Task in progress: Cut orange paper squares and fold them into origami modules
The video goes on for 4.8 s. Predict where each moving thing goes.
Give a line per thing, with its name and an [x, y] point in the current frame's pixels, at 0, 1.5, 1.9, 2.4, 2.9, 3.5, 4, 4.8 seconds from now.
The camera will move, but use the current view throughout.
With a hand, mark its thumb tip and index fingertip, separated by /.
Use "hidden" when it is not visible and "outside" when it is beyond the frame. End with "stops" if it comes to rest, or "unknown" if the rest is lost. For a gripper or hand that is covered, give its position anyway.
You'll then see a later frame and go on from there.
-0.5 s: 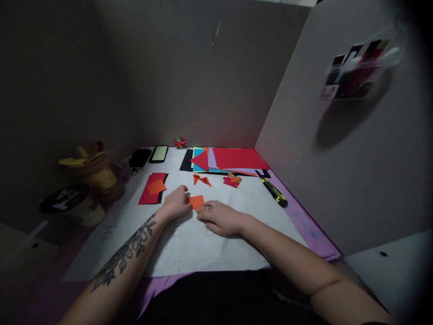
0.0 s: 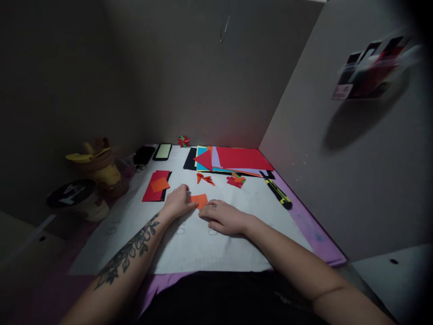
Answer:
orange origami paper: [199, 200] hidden [196, 204] [205, 187] [210, 191] [213, 191] [213, 192] [210, 195]
left hand: [196, 203]/[189, 192] [206, 196]/[213, 195] [192, 196]/[193, 195] [203, 194]/[200, 191] [204, 197]/[206, 192] [206, 197]/[208, 195] [205, 196]/[206, 192] [206, 197]/[208, 196]
right hand: [210, 224]/[201, 220] [206, 202]/[203, 202] [204, 209]/[205, 209] [209, 195]/[210, 197] [208, 197]/[207, 191] stops

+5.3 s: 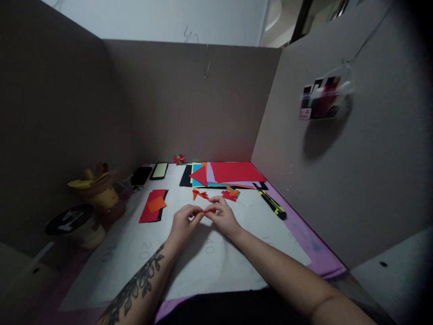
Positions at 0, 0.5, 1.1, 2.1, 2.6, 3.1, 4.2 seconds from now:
orange origami paper: [206, 212] [204, 212] [206, 212] [205, 201] [212, 211] [207, 203] [202, 206]
right hand: [205, 213]/[204, 212] [209, 208]/[209, 212] [209, 209]/[210, 212] [217, 198]/[220, 202] [209, 208]/[214, 197] [216, 206]/[218, 190] [209, 218]/[205, 209]

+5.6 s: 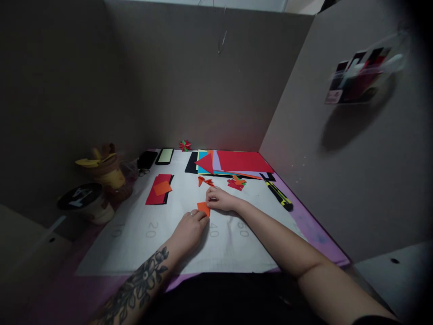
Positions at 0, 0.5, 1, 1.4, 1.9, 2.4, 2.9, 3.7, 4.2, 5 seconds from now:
right hand: [208, 205]/[208, 206] [207, 205]/[208, 205] [207, 205]/[208, 205] [207, 202]/[208, 204] [207, 202]/[208, 204] [207, 203]/[209, 204] [207, 202]/[209, 203] [207, 202]/[208, 203] [207, 203]/[209, 203] [207, 206]/[210, 196]

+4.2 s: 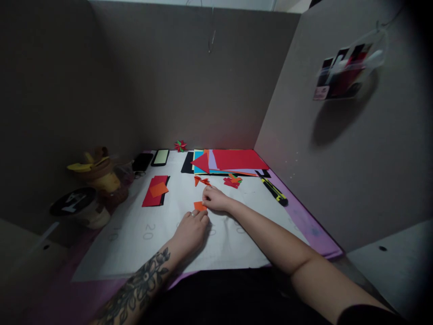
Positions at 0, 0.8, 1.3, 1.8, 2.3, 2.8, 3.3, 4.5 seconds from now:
left hand: [202, 226]/[209, 221] [205, 230]/[208, 227] [206, 233]/[210, 227] [203, 233]/[209, 221] [191, 211]/[197, 207] [192, 206]/[197, 197] [200, 209]/[202, 209] [201, 205]/[198, 208]
right hand: [203, 203]/[205, 202] [203, 205]/[206, 196] [203, 206]/[206, 197] [211, 196]/[207, 196] [213, 214]/[204, 217] [215, 213]/[203, 214] [212, 213]/[204, 214] [210, 214]/[202, 215]

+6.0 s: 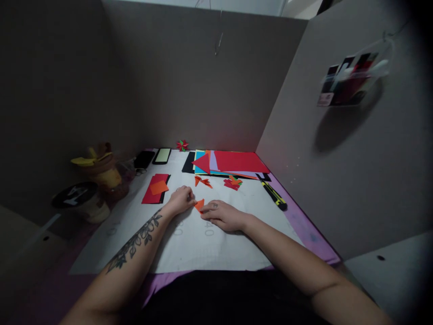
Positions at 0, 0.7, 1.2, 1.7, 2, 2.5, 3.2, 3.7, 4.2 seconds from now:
left hand: [194, 201]/[192, 198] [199, 202]/[197, 205] [199, 203]/[197, 205] [197, 203]/[196, 201] [198, 206]/[197, 192] [198, 201]/[197, 188] [200, 205]/[200, 193] stops
right hand: [211, 220]/[201, 220] [211, 223]/[202, 221] [211, 223]/[202, 222] [211, 224]/[201, 221] [210, 225]/[201, 221] [210, 226]/[199, 218] [212, 222]/[202, 209] [211, 219]/[202, 217] [211, 220]/[203, 219]

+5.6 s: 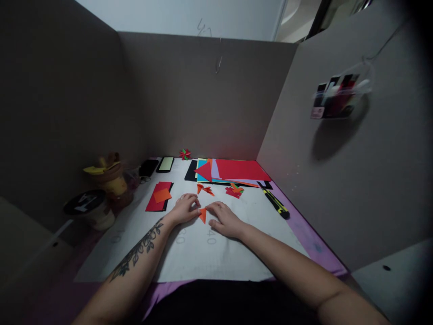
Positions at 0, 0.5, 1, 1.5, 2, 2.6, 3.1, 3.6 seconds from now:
orange origami paper: [203, 215] [204, 202] [204, 201] [202, 201] [199, 198] [203, 201] stops
left hand: [200, 212]/[199, 208] [198, 203]/[198, 206] [198, 201]/[198, 192] [202, 204]/[202, 206] [198, 200]/[196, 199] [201, 202]/[200, 195] [206, 209]/[205, 199] [199, 202]/[200, 202]
right hand: [211, 222]/[206, 209] [213, 210]/[210, 203] [205, 209]/[211, 214] [204, 208]/[206, 212] [212, 201]/[213, 194] [208, 204]/[211, 199] [211, 202]/[212, 197] [210, 203]/[210, 200]

